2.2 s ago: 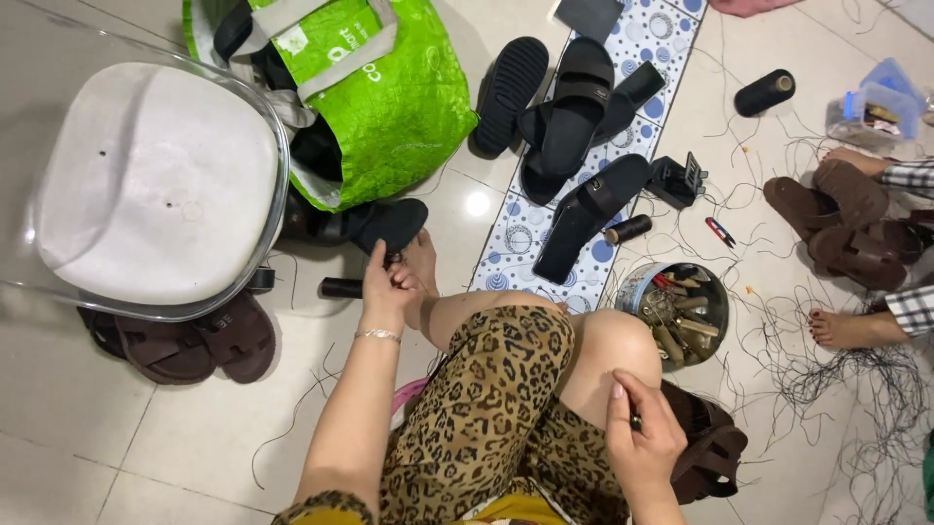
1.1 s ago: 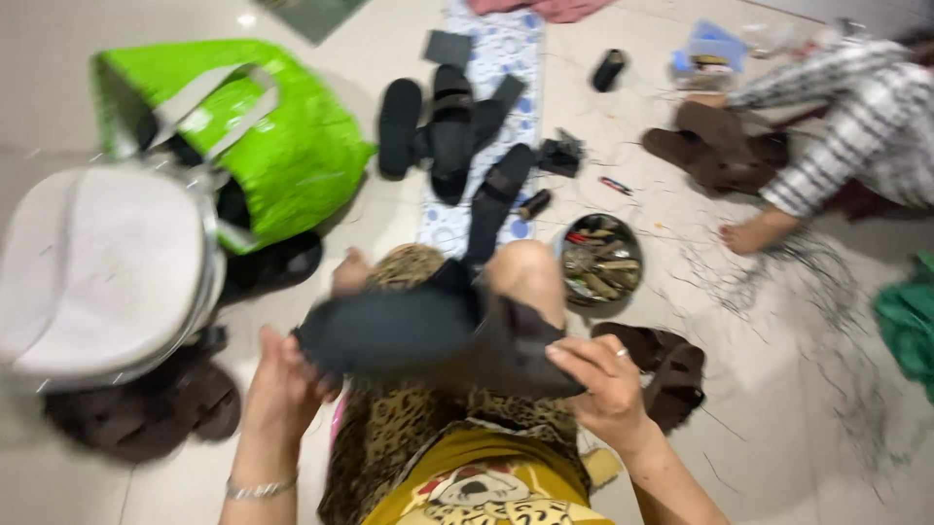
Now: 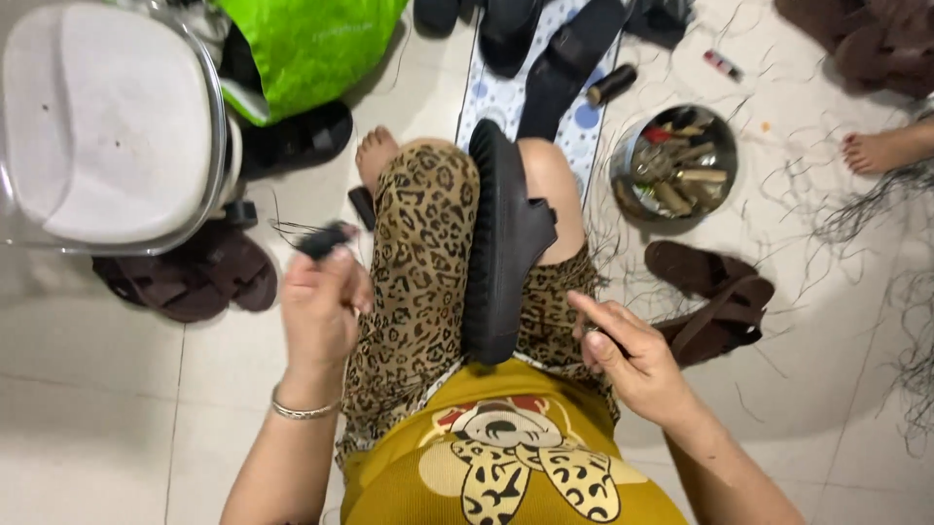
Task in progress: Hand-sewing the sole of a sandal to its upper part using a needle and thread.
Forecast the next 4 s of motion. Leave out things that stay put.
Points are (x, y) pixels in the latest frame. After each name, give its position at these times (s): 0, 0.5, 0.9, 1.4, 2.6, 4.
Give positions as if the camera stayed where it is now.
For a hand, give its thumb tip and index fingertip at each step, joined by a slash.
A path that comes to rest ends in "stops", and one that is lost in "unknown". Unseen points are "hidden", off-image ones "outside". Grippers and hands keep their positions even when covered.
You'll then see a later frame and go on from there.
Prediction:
black-soled sandal with dark brown upper: (504, 241) (505, 228) (508, 224) (507, 226) (507, 213) (507, 213)
wooden-handled sewing awl: (598, 335) (540, 343) (552, 340) (558, 344) hidden (547, 333)
left hand: (346, 248)/(349, 236) (490, 360)/(479, 273) (503, 351)/(471, 300) (506, 356)/(482, 273) (409, 471)/(390, 479) (357, 270)/(319, 239)
right hand: (593, 332)/(572, 293) (557, 356)/(522, 328) (570, 353)/(531, 323) (576, 364)/(535, 330) (497, 358)/(486, 295) (617, 271)/(584, 272)

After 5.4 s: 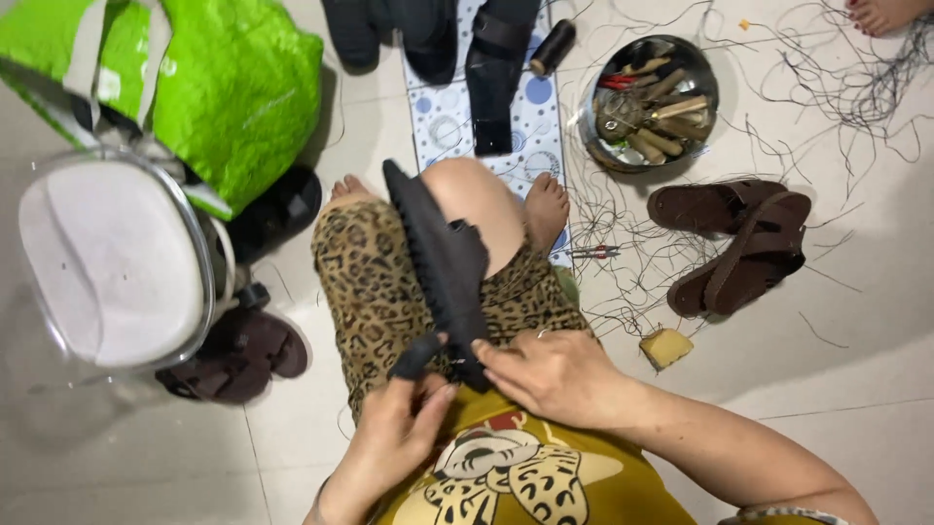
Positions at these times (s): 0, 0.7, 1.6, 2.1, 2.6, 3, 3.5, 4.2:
black-soled sandal with dark brown upper: (442, 270) (442, 270) (442, 270) (442, 270) (442, 270) (411, 274) (418, 261) (424, 259)
wooden-handled sewing awl: (489, 365) hidden hidden (878, 277) (653, 335) (500, 374) (512, 362) (506, 360)
black sewing thread: hidden (455, 364) (567, 337) (726, 287) (749, 273) (307, 385) stops
left hand: (444, 395)/(439, 343) (321, 386)/(301, 388) (282, 407)/(270, 397) (253, 379)/(225, 356) (209, 364)/(206, 366) (435, 402)/(402, 346) (455, 387)/(421, 333) (459, 384)/(425, 324)
right hand: (493, 367)/(480, 344) (489, 360)/(490, 374) (715, 261)/(694, 268) outside unknown

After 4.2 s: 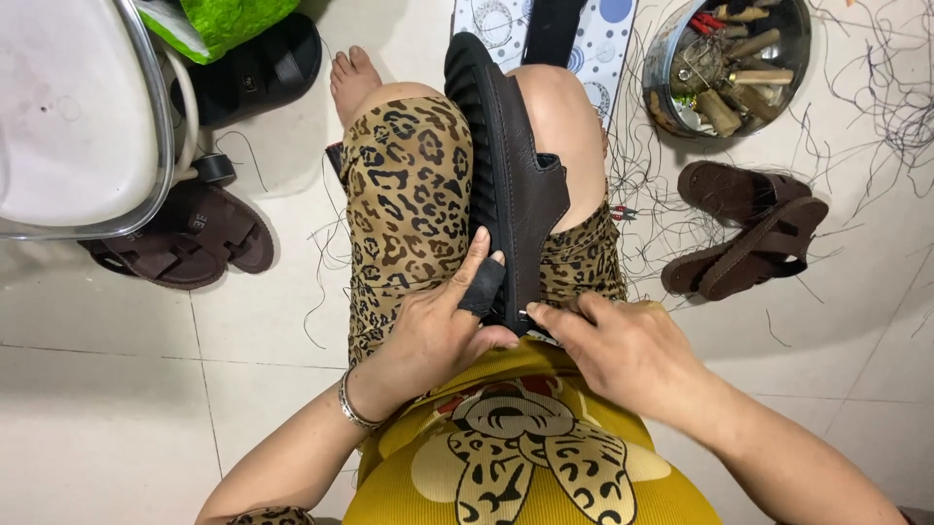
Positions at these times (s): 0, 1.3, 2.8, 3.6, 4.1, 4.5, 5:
black-soled sandal with dark brown upper: (509, 182) (507, 204) stops
wooden-handled sewing awl: (562, 318) (628, 340) (587, 348) (586, 343) hidden hidden hidden
black sewing thread: (318, 284) (553, 339) (531, 342) (543, 334) (604, 309) (637, 323) (543, 404)
left hand: (517, 338)/(494, 263) (486, 391)/(482, 393) (491, 419)/(488, 420) (542, 400)/(545, 389) (438, 324)/(431, 298) (428, 382)/(438, 392) (355, 200)/(360, 189)
right hand: (569, 334)/(540, 308) (604, 366)/(581, 328) (542, 357)/(539, 358) (569, 320)/(548, 311) (764, 206)/(776, 189) (891, 274)/(883, 254) (552, 452)/(547, 454)

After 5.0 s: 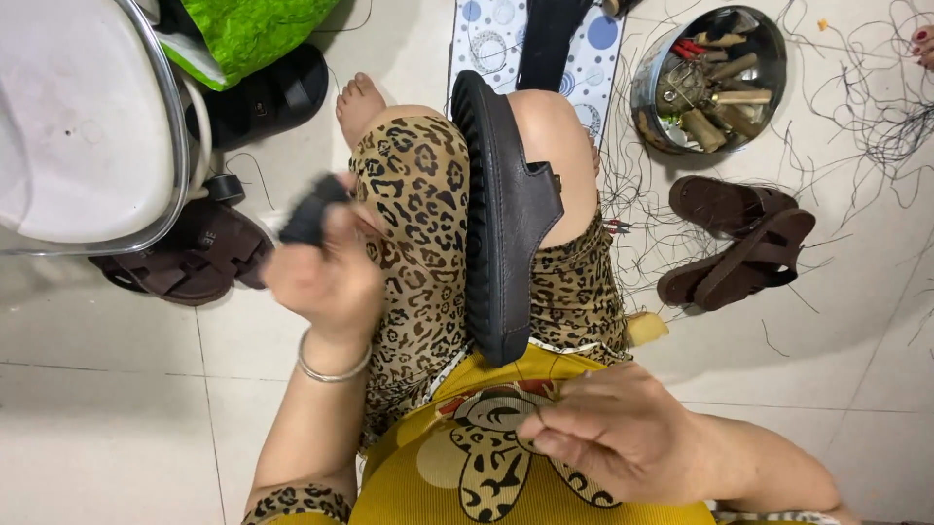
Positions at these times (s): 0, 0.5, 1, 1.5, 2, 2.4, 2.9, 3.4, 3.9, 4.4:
black-soled sandal with dark brown upper: (502, 216) (502, 216) (502, 206) (500, 195) (499, 207) stops
wooden-handled sewing awl: hidden hidden (550, 318) (556, 312) (537, 307) (689, 320) (594, 345) (581, 352) (570, 358) (655, 236)
black sewing thread: (522, 391) (523, 290) (331, 273) (331, 273) (468, 312) (565, 318) (554, 323) (628, 298) (526, 335) (572, 287)
left hand: (346, 203)/(352, 193) (274, 153)/(300, 166) (483, 352)/(474, 236) (497, 340)/(479, 249) (448, 351)/(466, 330) (453, 301)/(445, 302) (554, 391)/(544, 395) (433, 352)/(403, 376) (305, 153)/(338, 141) (264, 200)/(241, 201)
right hand: (536, 441)/(531, 444) (574, 237)/(571, 269) (567, 334)/(526, 306) (569, 334)/(531, 300) (538, 314)/(527, 279) (666, 334)/(632, 296) (569, 326)/(554, 335) outside/(919, 160) (556, 374)/(551, 370) (635, 257)/(635, 200)

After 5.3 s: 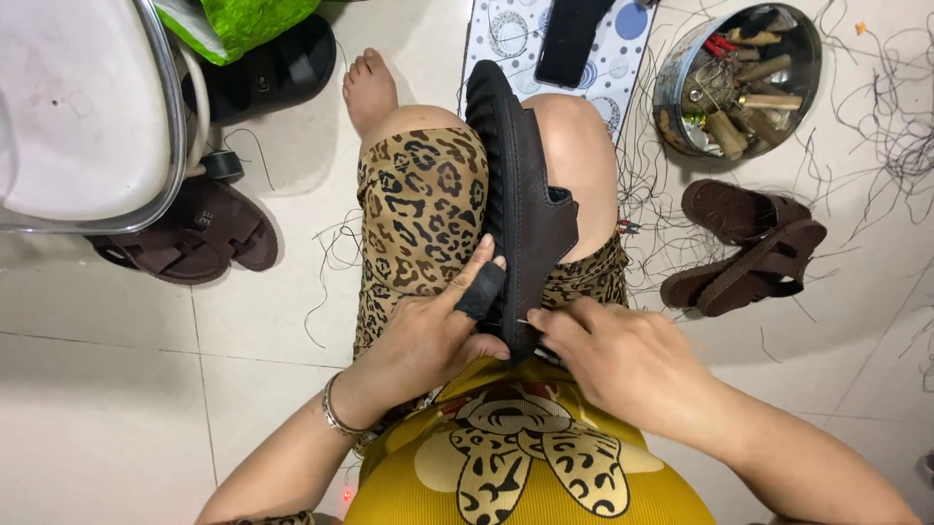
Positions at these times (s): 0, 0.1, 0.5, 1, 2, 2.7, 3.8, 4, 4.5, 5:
wooden-handled sewing awl: (543, 327) (515, 317) (545, 321) (629, 340) (560, 364) hidden (560, 322) (554, 319) (513, 302) (551, 308)
black sewing thread: (324, 277) (324, 277) (485, 317) (548, 329) (536, 342) (616, 288) (325, 270) (325, 270) (325, 270) (512, 309)
left hand: (501, 349)/(497, 261) (498, 347)/(489, 271) (470, 335)/(481, 329) (460, 305)/(455, 272) (457, 331)/(454, 317) (377, 286)/(409, 289) (462, 315)/(451, 229) (495, 354)/(492, 250) (495, 333)/(483, 267) (480, 331)/(478, 327)
right hand: (566, 341)/(542, 312) (530, 326)/(536, 310) (550, 327)/(536, 291) (605, 359)/(603, 361) (573, 375)/(572, 376) (772, 247)/(790, 211) (585, 341)/(543, 309) (581, 336)/(539, 310) (524, 312)/(525, 289) (574, 316)/(558, 280)

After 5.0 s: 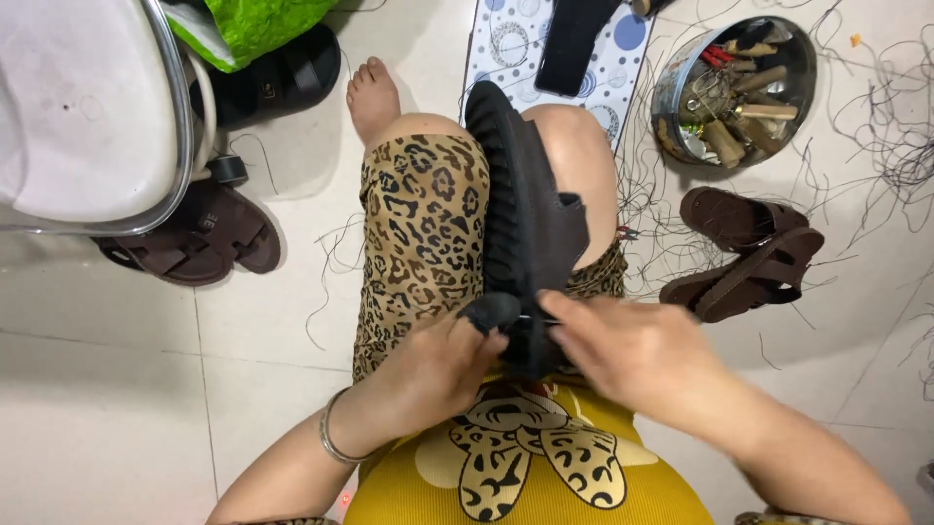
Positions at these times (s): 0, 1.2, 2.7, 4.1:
black-soled sandal with dark brown upper: (525, 226) (525, 239) (513, 273) (523, 284)
wooden-handled sewing awl: (552, 321) (618, 343) (611, 352) (652, 326)
black sewing thread: (514, 321) (573, 340) (557, 362) (574, 342)
left hand: (482, 341)/(481, 337) (559, 368)/(491, 236) (539, 387)/(481, 277) (510, 391)/(474, 342)
right hand: (574, 329)/(559, 293) (588, 344)/(584, 357) (583, 362)/(572, 342) (633, 300)/(635, 301)

